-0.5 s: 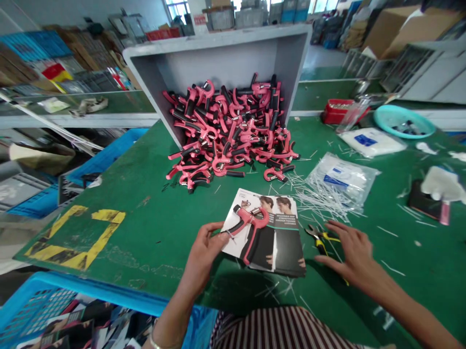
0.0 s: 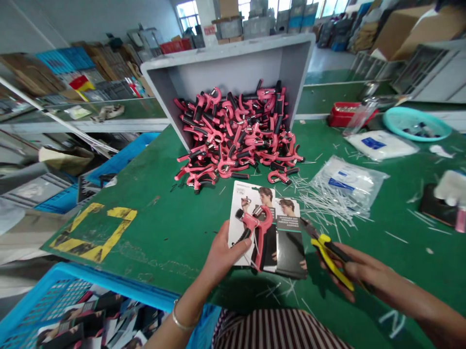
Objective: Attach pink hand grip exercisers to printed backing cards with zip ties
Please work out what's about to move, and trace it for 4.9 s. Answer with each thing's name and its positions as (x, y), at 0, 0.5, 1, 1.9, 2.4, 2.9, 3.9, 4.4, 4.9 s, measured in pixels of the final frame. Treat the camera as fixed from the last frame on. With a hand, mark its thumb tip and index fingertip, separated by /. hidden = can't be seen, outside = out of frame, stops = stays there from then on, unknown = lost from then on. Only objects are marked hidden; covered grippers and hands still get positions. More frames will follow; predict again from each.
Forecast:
yellow and black cutting pliers: (312, 250) (297, 257) (296, 247) (302, 256) (296, 246) (282, 247) (270, 260) (290, 268) (286, 282)
pink hand grip mounted on card: (253, 226) (261, 224) (262, 224) (257, 229) (262, 232) (260, 231) (246, 205) (190, 216) (133, 228)
left hand: (251, 239)/(244, 222) (258, 243)/(253, 225) (258, 241)/(254, 224) (253, 232)/(251, 224) (259, 236)/(255, 226) (254, 234)/(252, 226) (241, 227)/(237, 209) unknown

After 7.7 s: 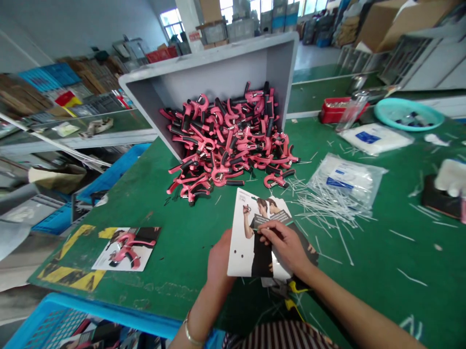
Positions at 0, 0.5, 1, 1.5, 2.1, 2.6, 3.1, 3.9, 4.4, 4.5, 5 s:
printed backing card: (254, 235) (255, 238) (255, 237) (255, 239) (250, 242) (264, 246) (263, 262) (260, 264) (259, 267) (259, 270) (251, 268)
white zip tie: hidden hidden hidden hidden hidden (344, 242) (320, 243) (269, 244) (265, 240) (261, 233) (240, 233)
left hand: (243, 243)/(244, 236) (243, 249)/(252, 241) (244, 245)/(250, 245) (248, 246)/(250, 254) (235, 236)/(238, 226) (245, 241)/(244, 231) (237, 239)/(238, 229) (238, 233)/(242, 227) (240, 233)/(243, 227) (241, 234)/(245, 228) (234, 234)/(235, 232)
right hand: (263, 230)/(260, 230) (263, 231)/(258, 229) (261, 227)/(256, 228) (257, 230)/(256, 234) (256, 234)/(255, 238) (350, 254)/(353, 256) unknown

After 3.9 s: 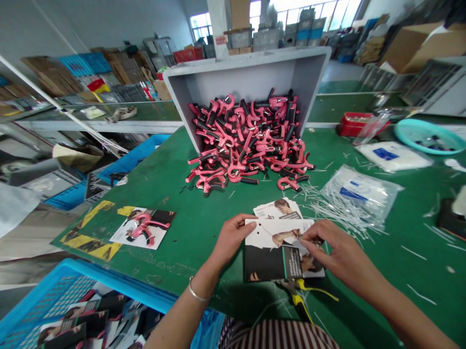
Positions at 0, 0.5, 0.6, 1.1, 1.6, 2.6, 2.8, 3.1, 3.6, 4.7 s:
printed backing card: (281, 250) (283, 252) (283, 254) (272, 252) (279, 249) (283, 248) (281, 252) (280, 254) (279, 257) (271, 260)
white zip tie: (285, 238) (285, 233) (283, 224) (260, 222) (261, 222) (262, 222) (261, 224) (260, 225) (260, 226) (255, 228)
left hand: (256, 224)/(258, 220) (259, 224)/(261, 219) (261, 225)/(263, 220) (252, 225)/(252, 224) (254, 221)/(254, 223) (242, 255)/(253, 253) (242, 246)/(248, 245) (245, 251)/(254, 251) (247, 253)/(258, 248) (248, 243)/(252, 237)
right hand: (304, 241)/(308, 246) (303, 230)/(304, 232) (299, 222)/(301, 223) (276, 219)/(269, 220) (270, 220)/(264, 223) (267, 221)/(263, 224) (266, 223)/(261, 226) (267, 223)/(262, 227) (265, 225)/(261, 228) (262, 229)/(255, 231)

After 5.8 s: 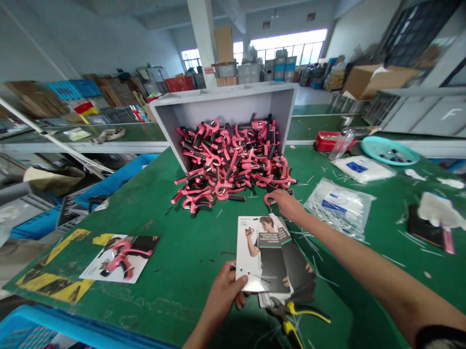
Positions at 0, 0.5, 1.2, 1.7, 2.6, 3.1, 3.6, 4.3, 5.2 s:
printed backing card: (263, 254) (269, 261) stops
pink and black hand grip exerciser: (275, 199) (280, 183) (259, 236) (266, 256) (268, 258) stops
left hand: (248, 274)/(242, 266) (234, 261)/(229, 247) (253, 230)/(252, 220) (253, 236)/(259, 233) (267, 248)/(270, 247) stops
right hand: (279, 201)/(270, 200) (282, 184)/(278, 181) (265, 233)/(265, 226) (280, 259)/(276, 250) (271, 252)/(269, 255) (269, 257)/(269, 261) stops

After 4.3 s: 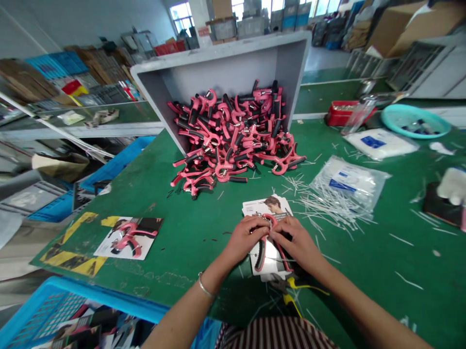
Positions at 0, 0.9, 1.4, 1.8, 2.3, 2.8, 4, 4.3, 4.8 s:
white zip tie: (269, 259) (269, 259) (265, 259) (262, 259) (258, 259) (260, 251) stops
left hand: (269, 228)/(273, 228) (269, 229)/(273, 230) (269, 231)/(271, 236) (271, 263)/(264, 248) (253, 260)/(258, 254) (256, 252)/(262, 252) stops
right hand: (272, 233)/(271, 238) (270, 235)/(269, 240) (273, 230)/(272, 230) (273, 238)/(273, 241) (269, 256)/(265, 259) (267, 253)/(266, 255) (269, 251)/(269, 253) stops

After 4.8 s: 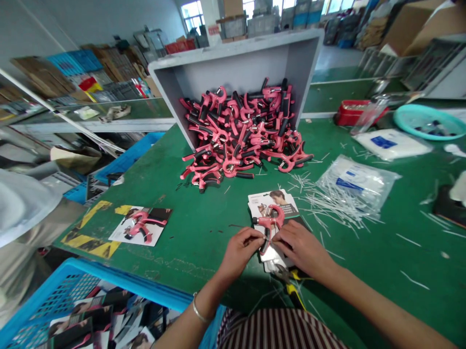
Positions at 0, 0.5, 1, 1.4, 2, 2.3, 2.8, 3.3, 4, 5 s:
yellow and black cutting pliers: (293, 282) (293, 282) (293, 282) (293, 282) (335, 281) (308, 267) (317, 266) (316, 269) (295, 307) (279, 267)
printed backing card: (272, 230) (271, 231) (273, 231) (266, 228) (259, 223) (272, 224) (279, 229) (281, 230) (265, 217) (266, 208)
pink and black hand grip exerciser: (272, 224) (271, 225) (272, 225) (261, 225) (259, 225) (271, 229) (278, 236) (281, 238) (262, 215) (261, 208)
white zip tie: (268, 239) (267, 241) (267, 244) (251, 237) (252, 238) hidden hidden hidden hidden hidden
left hand: (263, 240)/(265, 241) (268, 245)/(271, 251) (267, 252)/(266, 242) (248, 239)/(247, 233) (253, 237)/(250, 225) (264, 244)/(260, 228) (270, 249)/(268, 231) (272, 252)/(271, 234) (257, 224)/(256, 221) (254, 225)/(255, 212)
right hand: (274, 242)/(274, 245) (271, 244)/(274, 245) (271, 246)/(272, 248) (292, 265)/(292, 253) (334, 296)/(316, 272) (315, 277)/(294, 264) (323, 274)/(310, 274) (325, 279)/(310, 276) (309, 305)/(296, 300) (287, 273)/(267, 282)

